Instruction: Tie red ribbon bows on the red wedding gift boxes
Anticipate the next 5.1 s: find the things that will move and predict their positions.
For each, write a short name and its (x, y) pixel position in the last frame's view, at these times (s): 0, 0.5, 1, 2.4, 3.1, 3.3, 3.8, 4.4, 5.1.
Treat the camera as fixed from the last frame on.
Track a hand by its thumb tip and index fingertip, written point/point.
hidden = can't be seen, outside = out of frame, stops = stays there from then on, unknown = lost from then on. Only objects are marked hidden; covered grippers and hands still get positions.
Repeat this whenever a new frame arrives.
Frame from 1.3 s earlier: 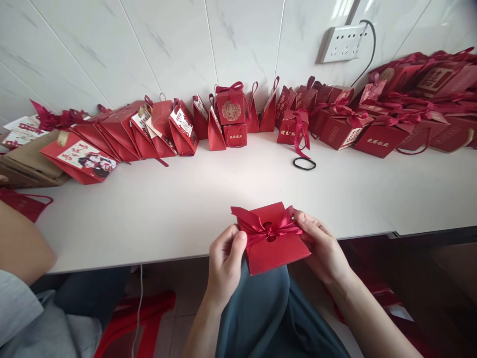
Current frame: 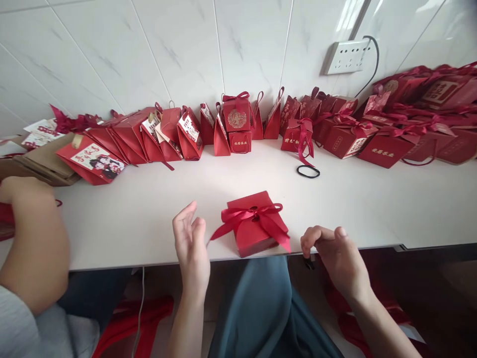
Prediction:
left hand: (200, 216)/(196, 205) (226, 215)/(227, 222) (226, 214)/(221, 217) (241, 216)/(216, 192) (248, 212)/(234, 191) (248, 211)/(234, 191) (248, 210)/(235, 192) (249, 210)/(241, 196) (237, 210)/(232, 220)
right hand: (336, 225)/(309, 255) (277, 247)/(279, 277) (268, 247)/(267, 272) (256, 252)/(264, 275) (254, 272)/(267, 291) (272, 256)/(280, 277) (279, 236)/(291, 258) (287, 260)/(307, 283) (265, 203)/(272, 217)

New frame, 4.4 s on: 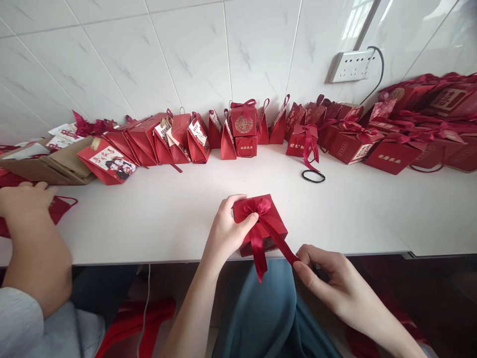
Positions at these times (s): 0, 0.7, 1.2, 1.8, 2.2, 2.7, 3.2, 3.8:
red gift box with ribbon bow: (259, 224) (262, 227) (262, 229) (265, 229) (265, 229) (268, 228) (301, 200) (387, 247)
left hand: (255, 212)/(247, 198) (243, 210)/(239, 220) (239, 211)/(228, 229) (238, 215)/(231, 230) (250, 208)/(238, 227) (234, 217)/(232, 233) (235, 231)/(232, 244) (347, 243)/(355, 252)
right hand: (292, 260)/(312, 285) (271, 205)/(277, 219) (275, 204)/(283, 222) (283, 201)/(277, 215) (267, 223)/(267, 216) (278, 256)/(283, 199) (309, 223)/(328, 170) (372, 268)/(473, 221)

